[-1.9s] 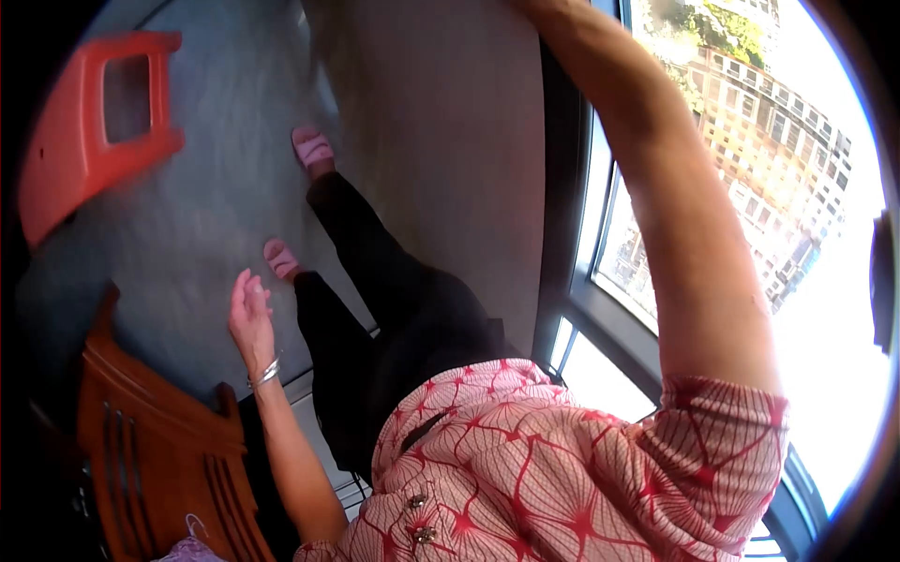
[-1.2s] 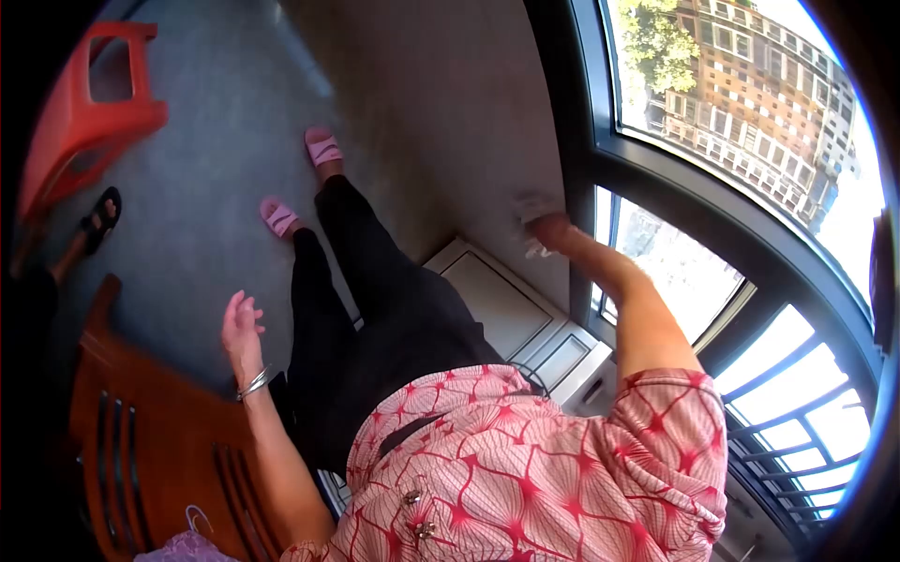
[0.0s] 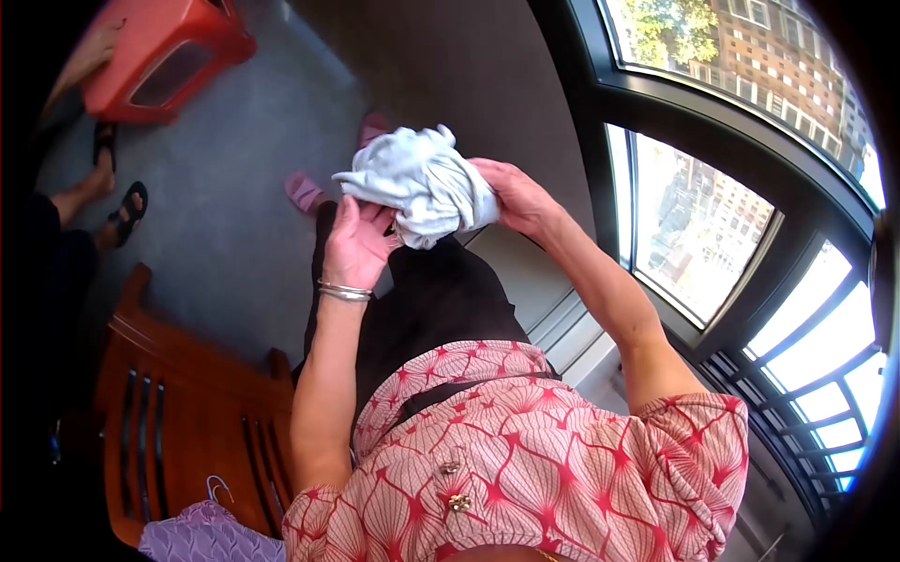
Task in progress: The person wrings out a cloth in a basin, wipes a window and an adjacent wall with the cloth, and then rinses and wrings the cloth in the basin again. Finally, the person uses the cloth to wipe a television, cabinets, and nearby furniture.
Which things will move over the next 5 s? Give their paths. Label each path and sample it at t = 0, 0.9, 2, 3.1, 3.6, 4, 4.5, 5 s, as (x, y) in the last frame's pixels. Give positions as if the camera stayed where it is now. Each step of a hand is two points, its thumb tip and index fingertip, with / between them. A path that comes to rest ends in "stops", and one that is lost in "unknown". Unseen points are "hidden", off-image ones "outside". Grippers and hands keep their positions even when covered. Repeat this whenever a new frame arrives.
white cleaning cloth: (418, 183) outside (592, 259) (599, 221) (618, 176) (621, 217) (616, 286) (614, 270)
left hand: (349, 192)/(374, 174) (343, 259)/(341, 253) (332, 219)/(332, 213) (583, 101)/(557, 78) (475, 163)/(475, 162) (454, 191)/(449, 184) (473, 212)/(472, 204) (427, 221)/(425, 214)
right hand: (464, 165)/(445, 170) (438, 2)/outside (613, 269)/(607, 270) (616, 235)/(615, 226) (601, 170)/(614, 157) (618, 226)/(626, 216) (613, 289)/(627, 281) (605, 271)/(610, 261)

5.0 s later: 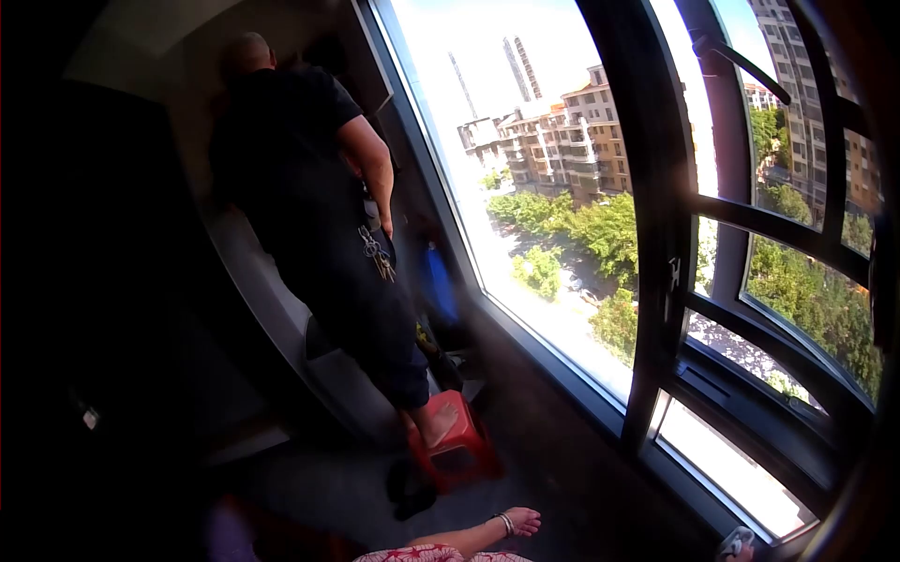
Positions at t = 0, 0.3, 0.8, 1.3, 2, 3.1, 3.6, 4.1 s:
white cleaning cloth: (735, 544) (612, 539) (535, 506) (591, 400) (495, 494) outside hidden hidden
left hand: (536, 511)/(541, 514) (511, 513)/(514, 514) (447, 526)/(451, 529) (433, 519)/(437, 521) (443, 543)/(448, 544) unknown
right hand: (722, 549)/(730, 540) (622, 540)/(621, 535) (540, 499)/(536, 497) (600, 410)/(601, 404) (499, 485)/(498, 488) outside unknown

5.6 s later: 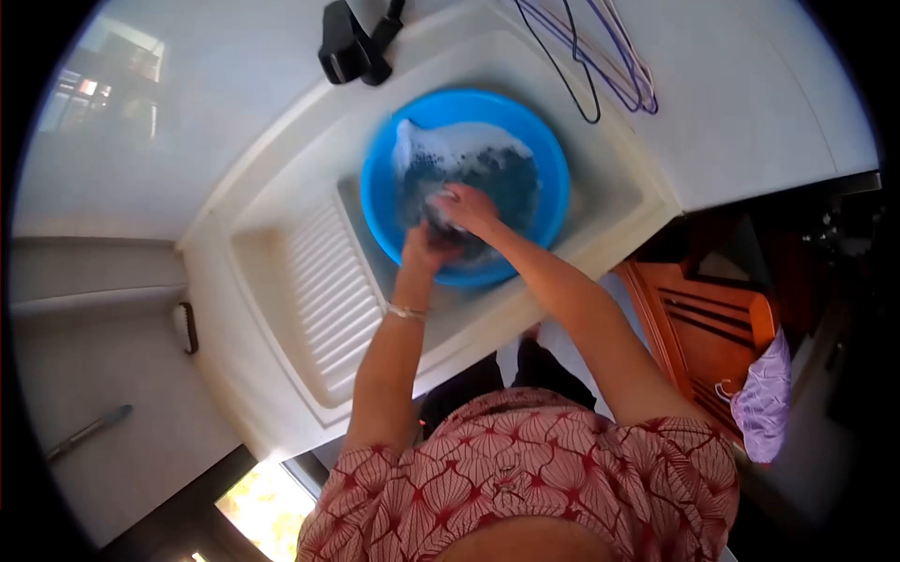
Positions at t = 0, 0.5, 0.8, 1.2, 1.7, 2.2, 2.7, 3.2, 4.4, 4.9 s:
white cleaning cloth: (440, 214) (454, 196) (420, 208) (460, 193) (431, 219) (459, 203) (471, 203) (464, 194) (456, 201) (463, 193)
left hand: (430, 218)/(441, 216) (422, 202)/(417, 191) (420, 207)/(431, 195) (419, 196)/(421, 202) (442, 196)/(458, 198) (432, 179)/(472, 181) (440, 189)/(481, 165) (474, 184)/(481, 187) (441, 181)/(470, 172) (477, 183)/(480, 183)
right hand: (437, 209)/(448, 202) (464, 175)/(476, 171) (403, 218)/(410, 217) (480, 169)/(491, 165) (427, 234)/(434, 236) (470, 151)/(457, 168) (514, 177)/(474, 149) (436, 155)/(434, 165) (451, 155)/(441, 158) (401, 168)/(390, 152)

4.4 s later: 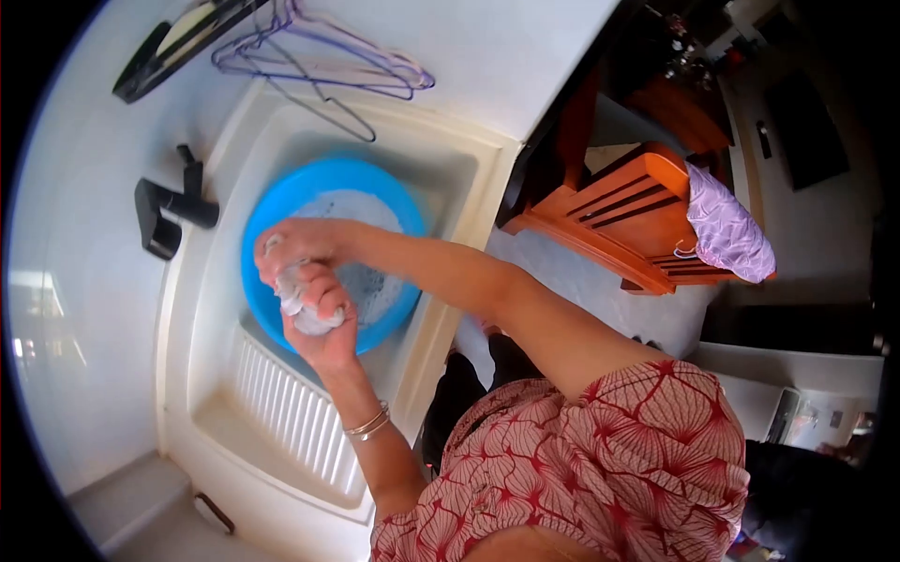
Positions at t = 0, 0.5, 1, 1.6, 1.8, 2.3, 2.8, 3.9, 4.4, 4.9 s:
white cleaning cloth: (300, 295) (315, 277) (344, 280) (372, 284) (380, 285) (345, 286) (307, 286) (303, 336) (310, 244) (329, 310)
left hand: (280, 288)/(294, 265) (313, 265)/(318, 262) (336, 254)/(343, 263) (384, 259)/(371, 249) (390, 267)/(379, 254) (316, 306)/(326, 283) (277, 301)/(286, 269) (188, 394)/(210, 307) (255, 303)/(227, 275) (245, 294)/(264, 258)
right hand: (269, 264)/(268, 270) (259, 290)/(245, 282) (249, 262)/(242, 255) (325, 268)/(324, 246) (324, 258)/(326, 233) (338, 261)/(308, 246) (335, 323)/(312, 295) (233, 303)/(186, 192) (284, 217)/(265, 162) (255, 301)/(287, 355)

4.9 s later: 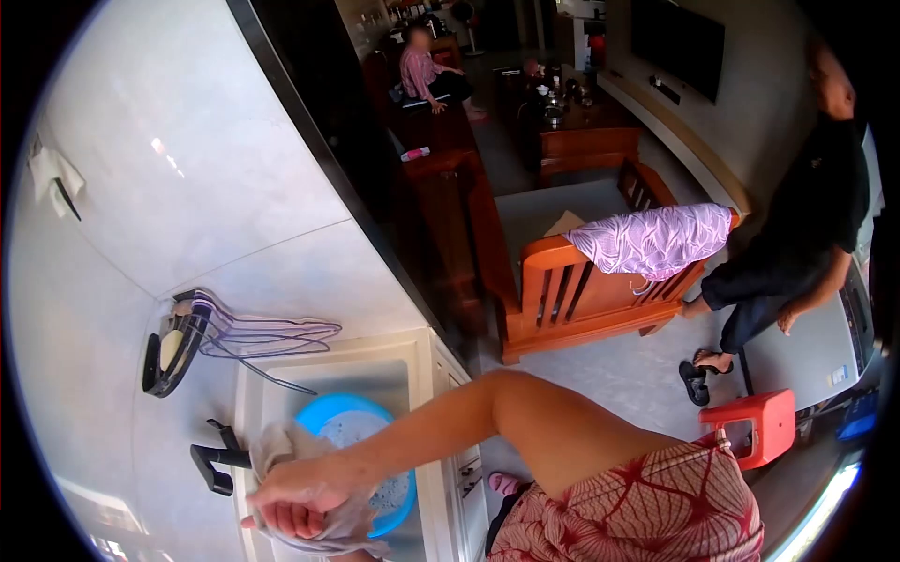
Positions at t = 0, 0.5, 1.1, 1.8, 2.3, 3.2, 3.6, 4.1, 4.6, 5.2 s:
white cleaning cloth: (312, 499) (331, 470) (384, 440) (414, 429) (483, 350) (486, 339) (341, 114) hidden hidden (435, 266)
left hand: (273, 499)/(283, 478) (278, 476)/(286, 438) (321, 443)/(332, 414) (374, 462)/(356, 401) (454, 358)/(458, 319) (453, 311)/(437, 306) (316, 174)/(281, 149) (356, 121)/(273, 91) (344, 120)/(270, 95) (360, 121)/(291, 83)
right hand: (252, 498)/(273, 517) (273, 435)/(285, 453) (328, 432)/(309, 417) (473, 420)/(450, 438) (475, 316)/(452, 346) (479, 304)/(464, 315) (373, 89)/(365, 69) unknown

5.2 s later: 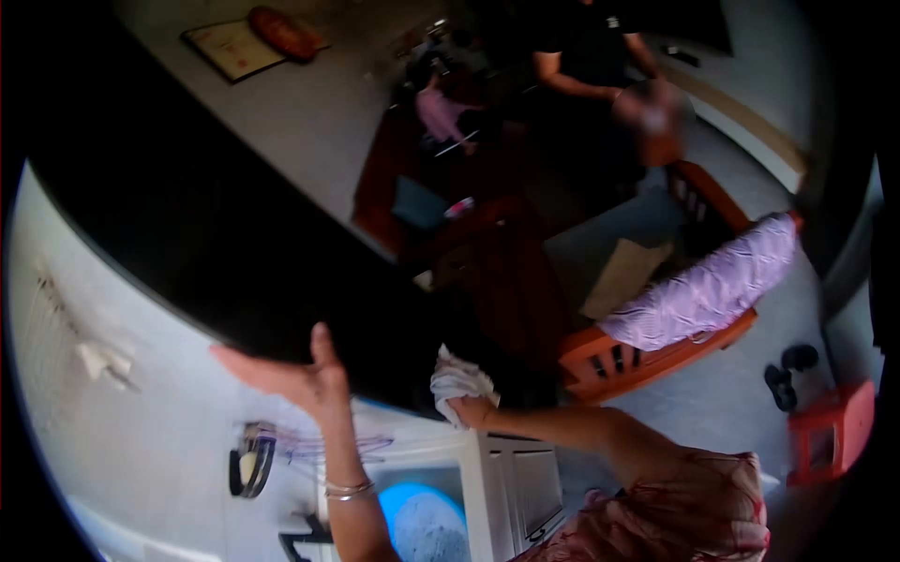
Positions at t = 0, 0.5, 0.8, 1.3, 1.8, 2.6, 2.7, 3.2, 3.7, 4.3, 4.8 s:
white cleaning cloth: (461, 386) (266, 261) (142, 151) (230, 151) (443, 323) (522, 419) (499, 401) (426, 368) (524, 423) (495, 349) (520, 389)
left hand: (310, 328)/(223, 346) (295, 336)/(222, 346) (297, 322)/(224, 338) (295, 328)/(235, 333) (300, 326)/(256, 330) (320, 339)/(294, 336) (306, 340)/(281, 338) (384, 363)/(317, 366) (441, 429)/(403, 425) (488, 489)/(471, 474) (487, 492)/(469, 480)
right hand: (440, 394)/(433, 370) (230, 287)/(230, 283) (92, 157)/(103, 149) (220, 135)/(222, 145) (435, 325)/(429, 308) (521, 408)/(512, 410) (495, 397)/(492, 396) (424, 395)/(425, 362) (513, 404)/(508, 407) (497, 343)/(489, 344) (513, 383)/(507, 381)

